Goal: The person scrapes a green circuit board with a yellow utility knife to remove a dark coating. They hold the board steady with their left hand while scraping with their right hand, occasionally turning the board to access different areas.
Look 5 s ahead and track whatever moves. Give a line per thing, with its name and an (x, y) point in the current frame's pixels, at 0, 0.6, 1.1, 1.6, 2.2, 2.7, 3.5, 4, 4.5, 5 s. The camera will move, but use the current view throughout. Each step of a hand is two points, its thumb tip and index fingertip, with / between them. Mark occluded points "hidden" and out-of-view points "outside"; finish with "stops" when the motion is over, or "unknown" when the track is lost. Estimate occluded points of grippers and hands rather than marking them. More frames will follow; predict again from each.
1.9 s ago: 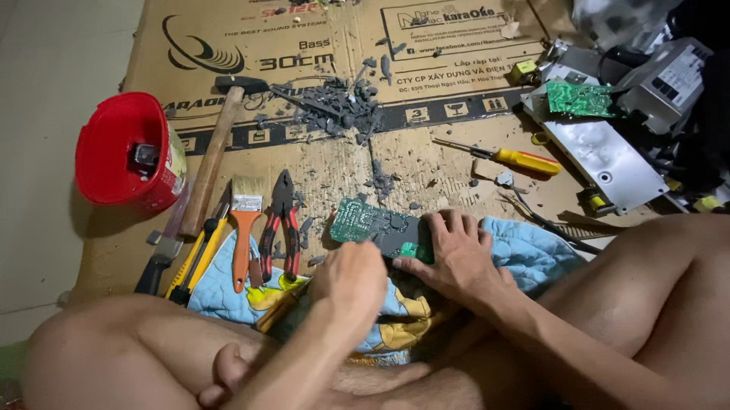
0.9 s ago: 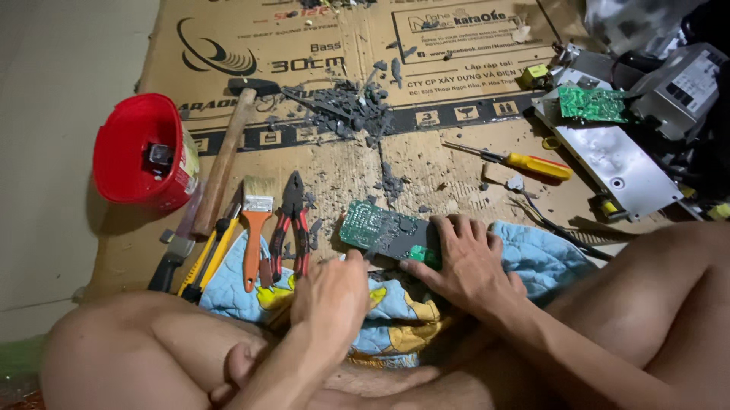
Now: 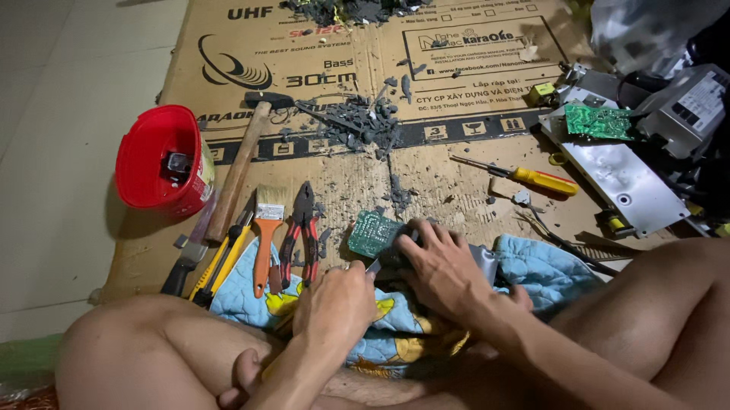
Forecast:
green circuit board with dark coating: (405, 244) (405, 244) (415, 249) (415, 251) stops
yellow utility knife: (325, 317) (324, 318) (331, 319) (301, 311) (282, 309) (295, 302) (306, 290) (286, 285) (306, 289) (312, 283)
left hand: (372, 277)/(362, 291) (370, 279)/(361, 287) (385, 288)/(380, 293) (373, 271)/(369, 279) (337, 272)/(341, 266) (359, 265)/(352, 263) (356, 263)/(356, 264) (341, 263)/(345, 250) (370, 260)/(366, 262) (362, 256)/(364, 251)
right hand: (404, 268)/(401, 248) (397, 272)/(402, 243) (411, 283)/(441, 231) (402, 274)/(441, 231) (405, 275)/(442, 237) stops

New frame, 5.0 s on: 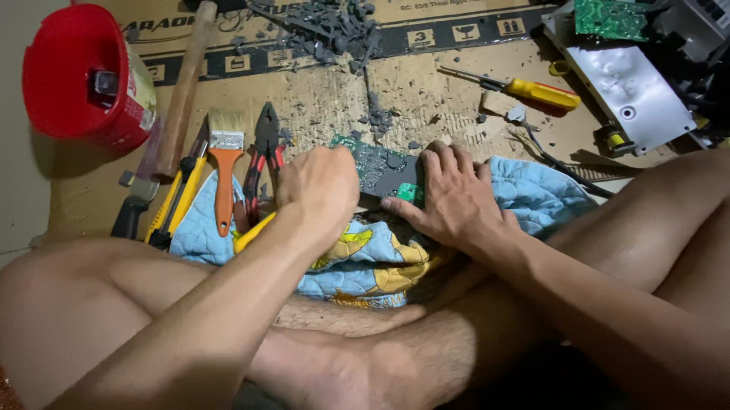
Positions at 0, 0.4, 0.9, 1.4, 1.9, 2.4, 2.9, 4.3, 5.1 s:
yellow utility knife: (279, 213) (266, 212) (268, 213) (256, 215) (247, 190) (239, 169) (243, 178) (260, 199) (291, 198)
left hand: (334, 180)/(338, 176) (331, 186)/(333, 177) (325, 197)/(330, 190) (321, 195)/(326, 190) (321, 175)/(323, 177) (311, 166)/(313, 171) (317, 164)/(316, 180) (320, 180)/(322, 194) (342, 189)/(342, 197)
right hand: (384, 203)/(425, 161) (384, 202)/(426, 158) (383, 205)/(425, 159) (385, 203)/(426, 159) (390, 223)/(423, 162) (404, 226)/(422, 162) (402, 224)/(424, 164) (411, 217)/(422, 164) (404, 220)/(423, 164)

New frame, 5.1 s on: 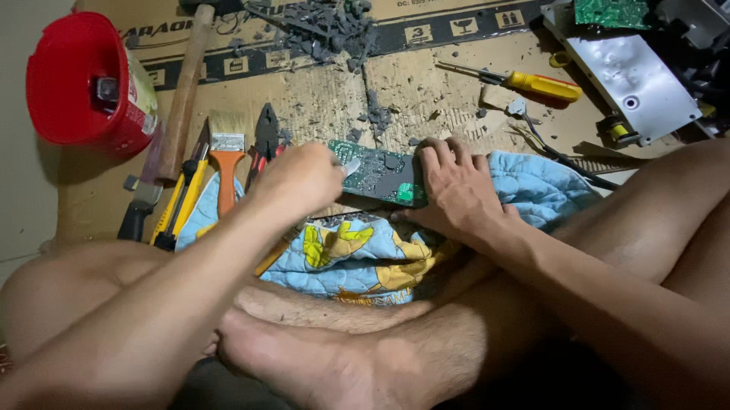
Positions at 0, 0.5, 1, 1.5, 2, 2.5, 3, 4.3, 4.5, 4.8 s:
yellow utility knife: (291, 197) (298, 200) (268, 211) (297, 215) (304, 208) (268, 221) (265, 215) (254, 174) (244, 141) (237, 142)
left hand: (342, 186)/(342, 195) (348, 192)/(345, 203) (324, 202)/(329, 206) (350, 190)/(341, 195) (356, 185)/(344, 194) (322, 200)/(333, 200) (322, 189)/(333, 185) (318, 166)/(325, 173) (322, 155)/(312, 167) (317, 152)/(321, 163)

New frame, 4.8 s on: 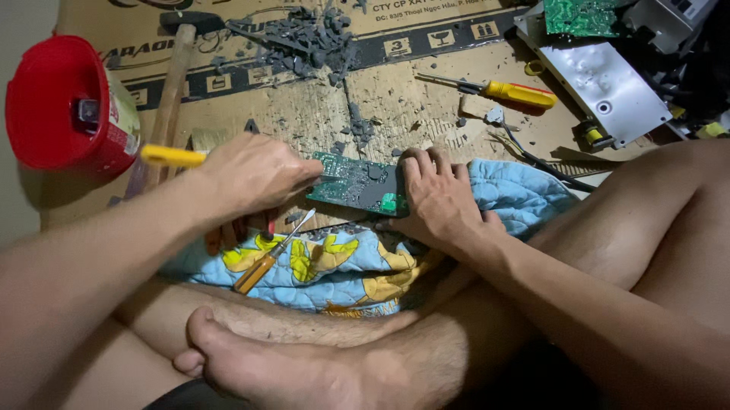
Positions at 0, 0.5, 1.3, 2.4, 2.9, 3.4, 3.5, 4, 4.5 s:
yellow utility knife: (217, 162) (245, 251) (244, 252) (246, 246) (251, 244) (252, 251) (253, 250) (258, 248) (251, 249)
left hand: (298, 168)/(302, 179) (318, 220)/(324, 223) (320, 217)/(324, 215) (317, 219)/(326, 220) (316, 211)/(329, 216) (331, 216)/(333, 219) (332, 214)/(330, 217) (341, 214)/(339, 219) (321, 203)/(333, 212)

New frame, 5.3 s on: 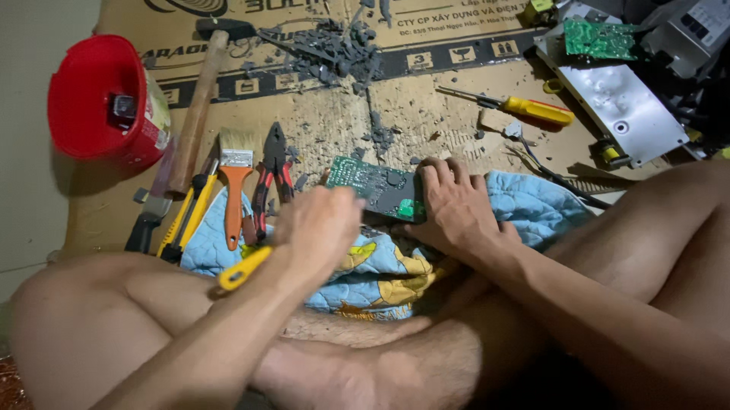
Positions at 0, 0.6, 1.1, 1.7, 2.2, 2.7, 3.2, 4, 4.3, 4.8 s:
green circuit board with dark coating: (399, 194) (398, 194) (401, 193) (397, 194) (399, 194) (395, 188) (399, 207) (411, 198) (404, 207) (399, 171)
yellow utility knife: (279, 245) (269, 246) (280, 233) (272, 234) (265, 243) (257, 275) (245, 286) (286, 233) (273, 269) (256, 255)
left hand: (365, 213)/(348, 224) (354, 217)/(337, 234) (363, 206)/(346, 223) (342, 208)/(336, 222) (344, 217)/(333, 228) (340, 248)/(332, 249) (342, 247)/(318, 257) (373, 210)/(335, 211) (367, 241)/(334, 259) (313, 216)/(315, 229)
right hand: (406, 233)/(426, 179) (406, 234)/(424, 181) (406, 234)/(427, 179) (407, 233)/(424, 180) (404, 234)/(423, 180) (391, 226)/(395, 163) (384, 229)/(411, 213) (401, 215)/(401, 224) (398, 201)/(397, 203) (385, 165)/(404, 181)

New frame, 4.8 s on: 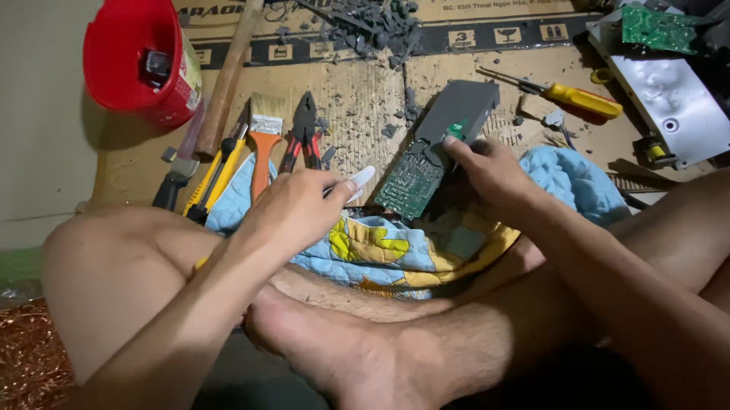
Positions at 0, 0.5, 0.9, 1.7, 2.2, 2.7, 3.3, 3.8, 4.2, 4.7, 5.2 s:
green circuit board with dark coating: (436, 148) (437, 158) (442, 162) stops
yellow utility knife: (285, 220) (301, 216) (303, 219) (310, 226) (308, 227) (307, 230) (307, 227) (308, 205) (318, 169) (308, 177) (320, 164)
left hand: (346, 186)/(344, 200) (383, 201)/(382, 210) (376, 208)/(370, 222) (388, 216)/(380, 224) (381, 216)/(374, 223) (381, 217)/(374, 226) (383, 212)/(376, 216) (386, 197)/(381, 205) (393, 187)/(387, 196) (385, 190)/(385, 191) (403, 178)/(390, 188)
right hand: (421, 141)/(436, 161) (445, 163)/(466, 153) (406, 200)/(472, 143) (422, 193)/(471, 141) (436, 189)/(470, 144) (414, 191)/(423, 146) (404, 264)/(401, 204) (439, 196)/(444, 181) (436, 194)/(466, 145) (440, 197)/(470, 142) (421, 212)/(468, 147)

